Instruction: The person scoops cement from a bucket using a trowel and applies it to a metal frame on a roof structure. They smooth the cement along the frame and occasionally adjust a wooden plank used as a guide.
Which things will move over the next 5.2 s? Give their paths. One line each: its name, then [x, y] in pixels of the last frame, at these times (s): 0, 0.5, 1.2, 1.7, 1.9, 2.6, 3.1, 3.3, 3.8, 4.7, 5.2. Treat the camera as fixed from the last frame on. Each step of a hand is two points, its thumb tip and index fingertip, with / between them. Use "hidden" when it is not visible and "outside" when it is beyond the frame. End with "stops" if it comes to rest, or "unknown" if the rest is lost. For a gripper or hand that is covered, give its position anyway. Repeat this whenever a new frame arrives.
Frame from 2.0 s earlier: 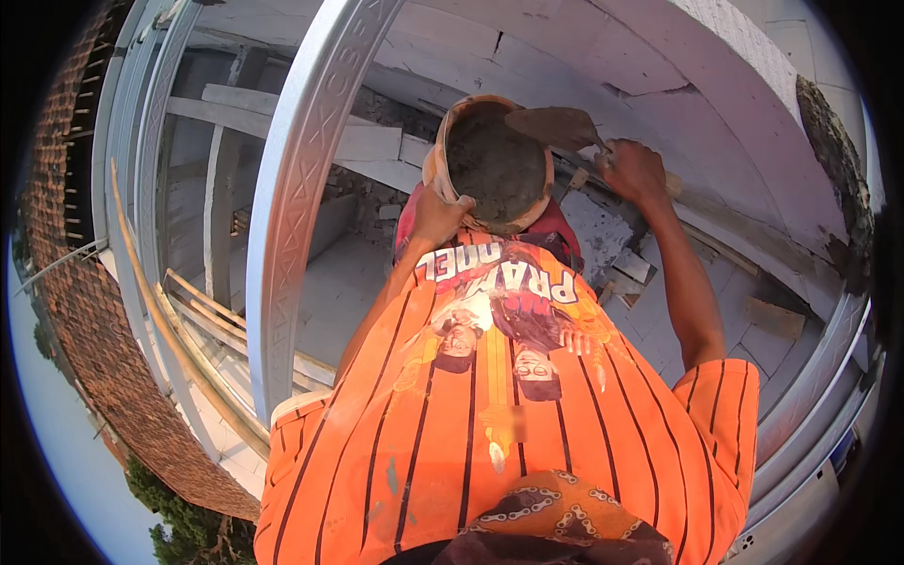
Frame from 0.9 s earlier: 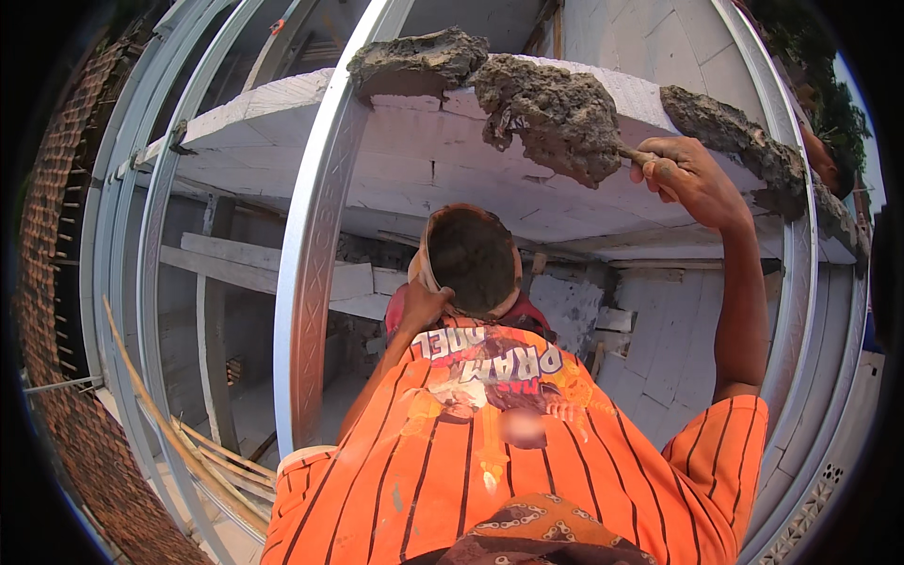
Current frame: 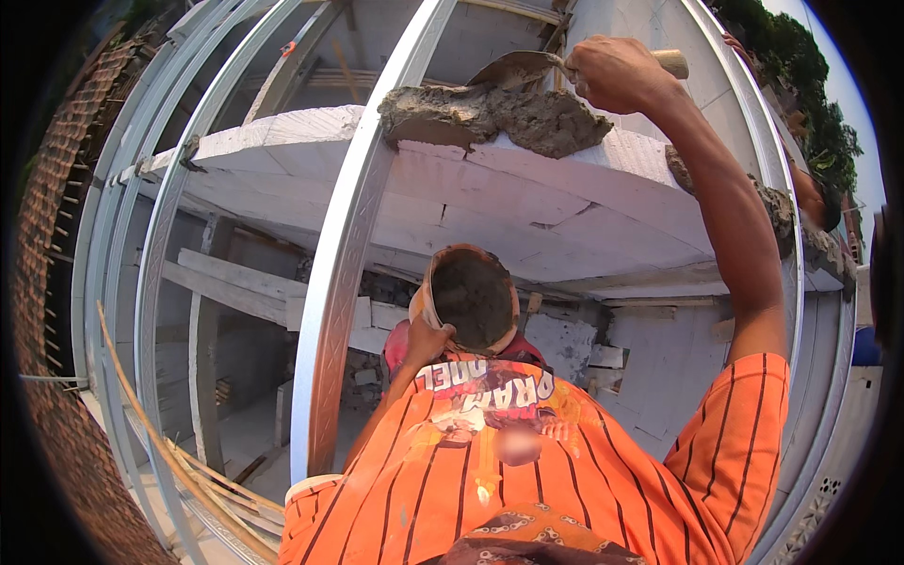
wooden-handled trowel: [544, 65] [665, 103] [649, 116] [587, 195] [591, 235] [473, 327] [520, 298] [514, 309] [654, 229] [749, 139] [724, 135]
left hand: [451, 328]/[438, 315] [454, 323]/[441, 311] [449, 323]/[438, 311] [439, 326]/[431, 310] [439, 328]/[434, 317] [445, 338]/[435, 325] [451, 323]/[441, 310] [456, 324]/[445, 309] [459, 314]/[452, 297] [451, 315]/[443, 299] [451, 314]/[444, 299]
right hand: [604, 83]/[600, 83] [710, 150]/[705, 128] [680, 177]/[682, 145] [583, 243]/[575, 238] [593, 277]/[590, 276] [485, 335]/[491, 336] [544, 315]/[549, 317] [531, 331]/[536, 338] [693, 255]/[693, 271] [777, 181]/[784, 159] [754, 161]/[751, 138]

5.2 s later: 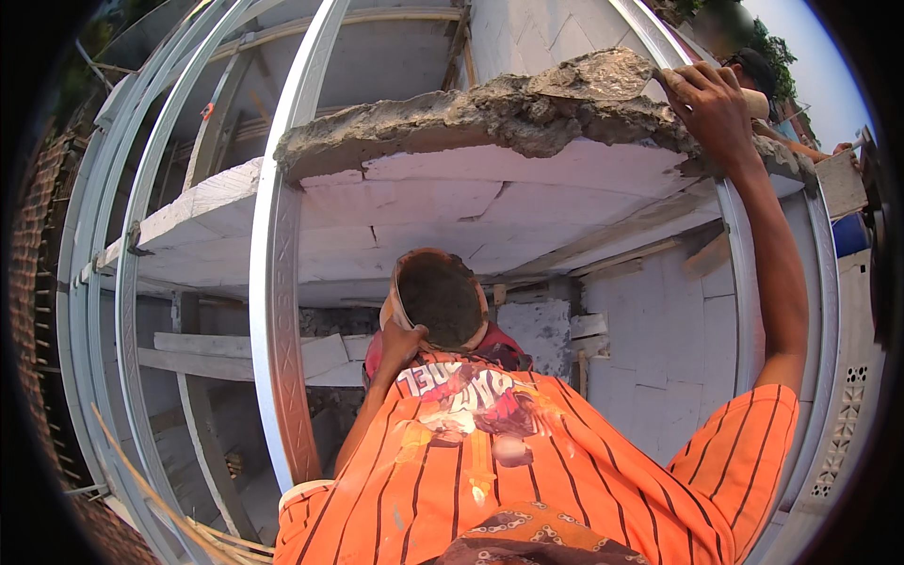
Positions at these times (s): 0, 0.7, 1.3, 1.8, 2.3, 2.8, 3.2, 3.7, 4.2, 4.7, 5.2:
orange cement bucket: [436, 299] [443, 302] [429, 313] [431, 321] [450, 320] [455, 326] [453, 316] [455, 316] [463, 316] [464, 310] [469, 310]
wooden-handled trowel: [633, 76] [591, 172] [611, 194] [497, 313] [617, 204] [521, 340] [504, 40] [691, 103] [582, 67] [733, 101] [665, 197]
left hand: [423, 328]/[414, 316] [425, 331]/[415, 319] [410, 341]/[398, 332] [414, 355]/[406, 343] [427, 350]/[412, 343] [442, 357]/[430, 349] [442, 347]/[432, 337] [439, 346]/[433, 334] [438, 343]/[431, 331] [442, 338]/[432, 326] [437, 331]/[427, 321]
right hand: [670, 92]/[661, 70] [601, 210]/[613, 204] [610, 225]/[607, 229] [512, 338]/[521, 330] [614, 237]/[610, 240] [544, 362]/[557, 356] [585, 69]/[558, 40] [749, 137]/[733, 119] [648, 79]/[624, 49] [736, 169]/[742, 149] [661, 243]/[667, 242]

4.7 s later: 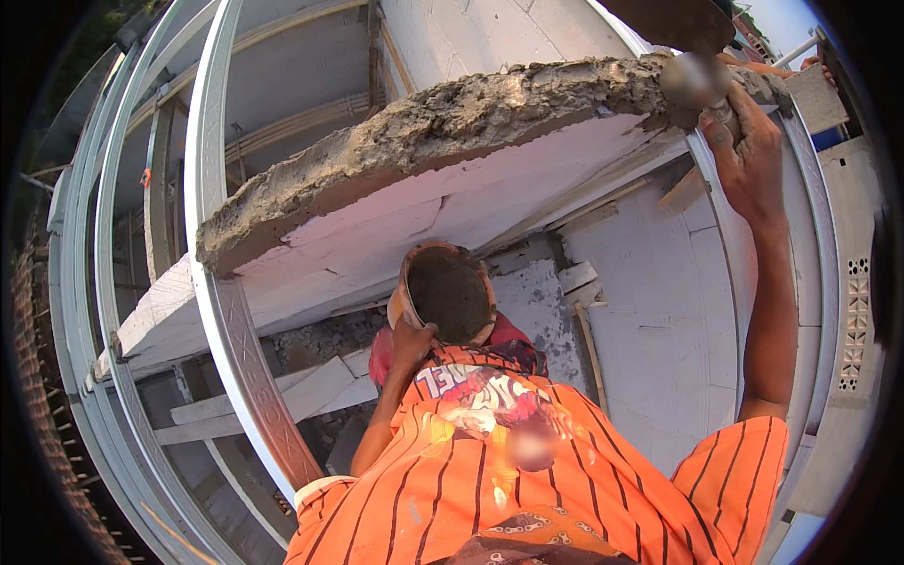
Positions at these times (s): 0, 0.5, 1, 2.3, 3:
wooden-handled trowel: [688, 35] [621, 134] [539, 260] [482, 302] [472, 296]
left hand: [433, 329]/[419, 318] [426, 321]/[413, 313] [422, 334]/[413, 329] [422, 325]/[425, 303] [428, 324]/[433, 302]
right hand: [700, 114]/[704, 87] [625, 184]/[631, 178] [551, 299]/[558, 294] [487, 322]/[496, 319] [454, 292]/[459, 294]

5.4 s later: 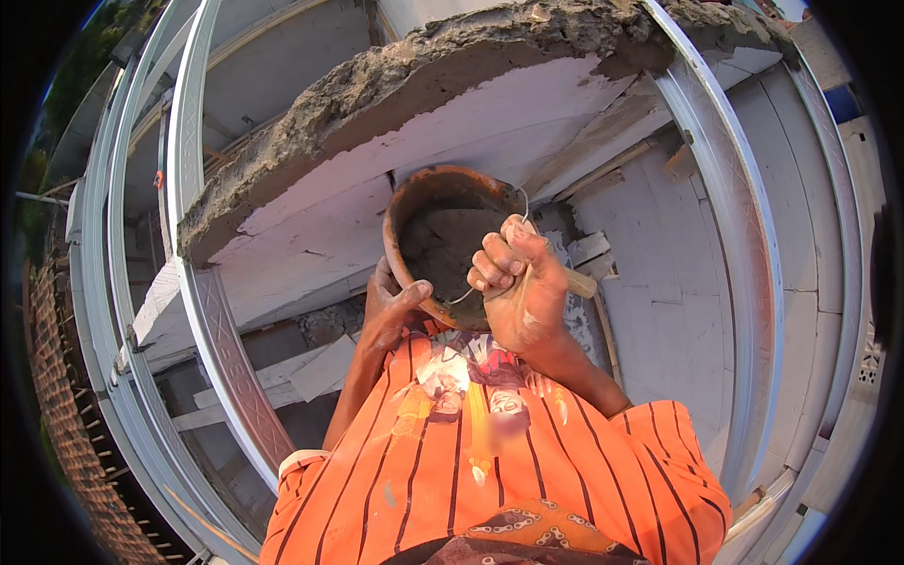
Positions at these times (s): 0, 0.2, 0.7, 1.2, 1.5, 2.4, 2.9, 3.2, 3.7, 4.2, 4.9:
orange cement bucket: [455, 243] [471, 268] [449, 287] [450, 292] [447, 293] [452, 283] [462, 278] [460, 285] [442, 300] [449, 292] [450, 290]
wooden-handled trowel: [487, 254] [487, 254] [478, 264] [522, 284] [485, 318] [496, 306] [590, 238] [634, 51] outside [684, 16] [694, 30]
left hand: [431, 287]/[414, 250] [466, 320]/[437, 264] [429, 326]/[420, 298] [435, 326]/[425, 300] [439, 327]/[430, 299] [443, 314]/[433, 290] [441, 314]/[434, 277] [440, 318]/[428, 290] [429, 331]/[416, 307] [433, 325]/[421, 305] [434, 322]/[422, 300]
right hand: [515, 229]/[524, 253] [440, 238]/[456, 227] [500, 283]/[506, 261] [548, 285]/[556, 279] [513, 323]/[525, 320] [527, 307]/[535, 306] [648, 257]/[658, 266] [704, 89]/[724, 119] outside [719, 51]/[722, 29] [729, 52]/[736, 39]

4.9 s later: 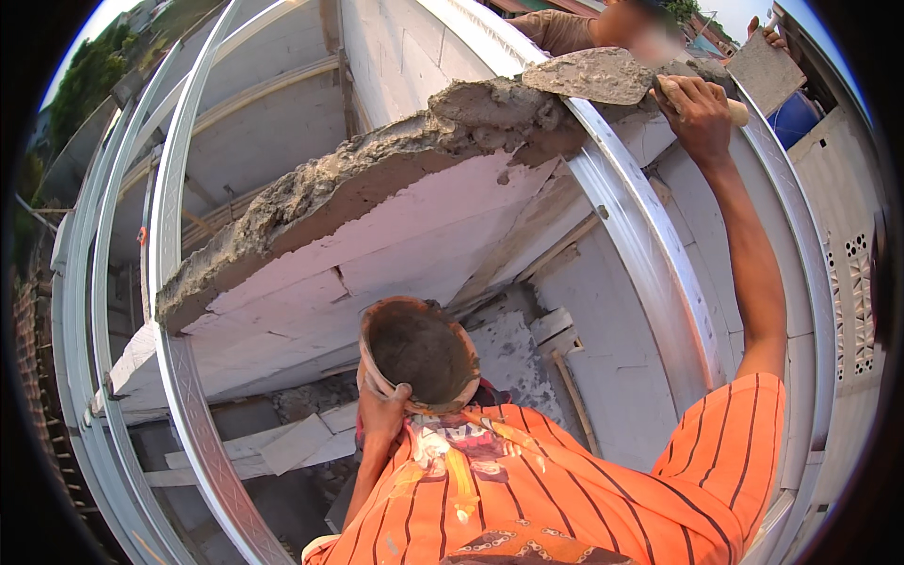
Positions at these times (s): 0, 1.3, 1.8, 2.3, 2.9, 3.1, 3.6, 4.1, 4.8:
orange cement bucket: [417, 355] [426, 360] [425, 361] [417, 360] [412, 360] [412, 357] [464, 371] [469, 404] [487, 345]
wooden-handled trowel: [621, 79] [621, 88] [528, 138] [497, 183] [455, 333] [441, 361] [507, 424] stops
left hand: [404, 386]/[391, 367] [411, 382]/[404, 359] [407, 382]/[400, 356] [399, 383]/[391, 359] [381, 380]/[379, 352] [370, 376]/[377, 350] [427, 369]/[438, 351] [444, 412]/[446, 393] [390, 418]/[370, 403]
right hand: [655, 93]/[661, 78] [647, 173]/[669, 163] [581, 196]/[591, 169] [509, 224]/[489, 239] [472, 365]/[478, 367] [430, 391]/[433, 386] [570, 451]/[571, 443] [454, 360]/[456, 359] [488, 347]/[484, 352]

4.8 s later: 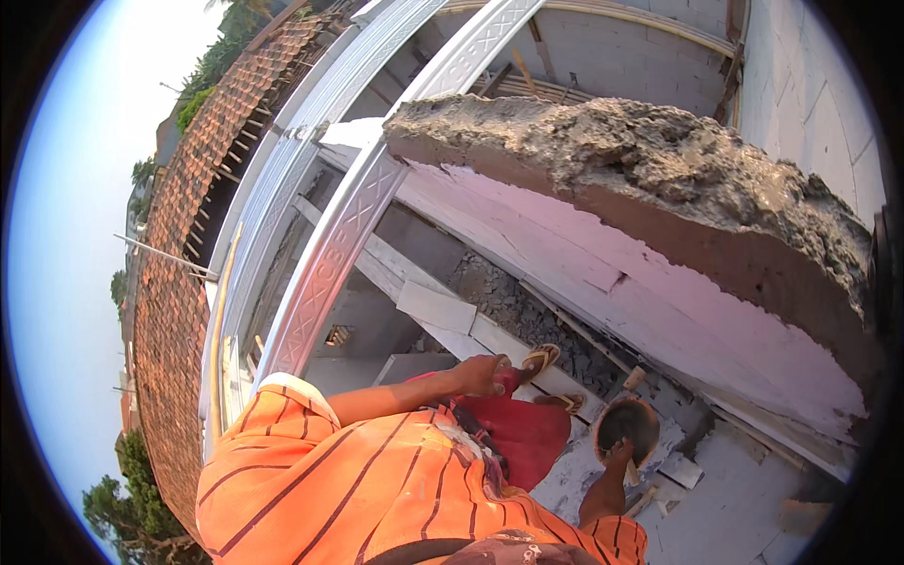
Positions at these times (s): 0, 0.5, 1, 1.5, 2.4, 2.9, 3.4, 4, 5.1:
orange cement bucket: [626, 431] [628, 442] hidden hidden hidden hidden hidden [628, 480] [628, 480]
long flat wooden plank: hidden hidden hidden outside outside outside hidden hidden [842, 142]
left hand: [500, 395]/[505, 366] [474, 399]/[485, 381] [229, 385]/[237, 383] [293, 540]/[286, 528] outside/[208, 557] outside/[165, 555] [252, 439]/[232, 431] outside unknown
right hand: [624, 434]/[618, 431] [611, 409]/[610, 410] [623, 348]/[623, 344] [484, 350]/[484, 344] unknown

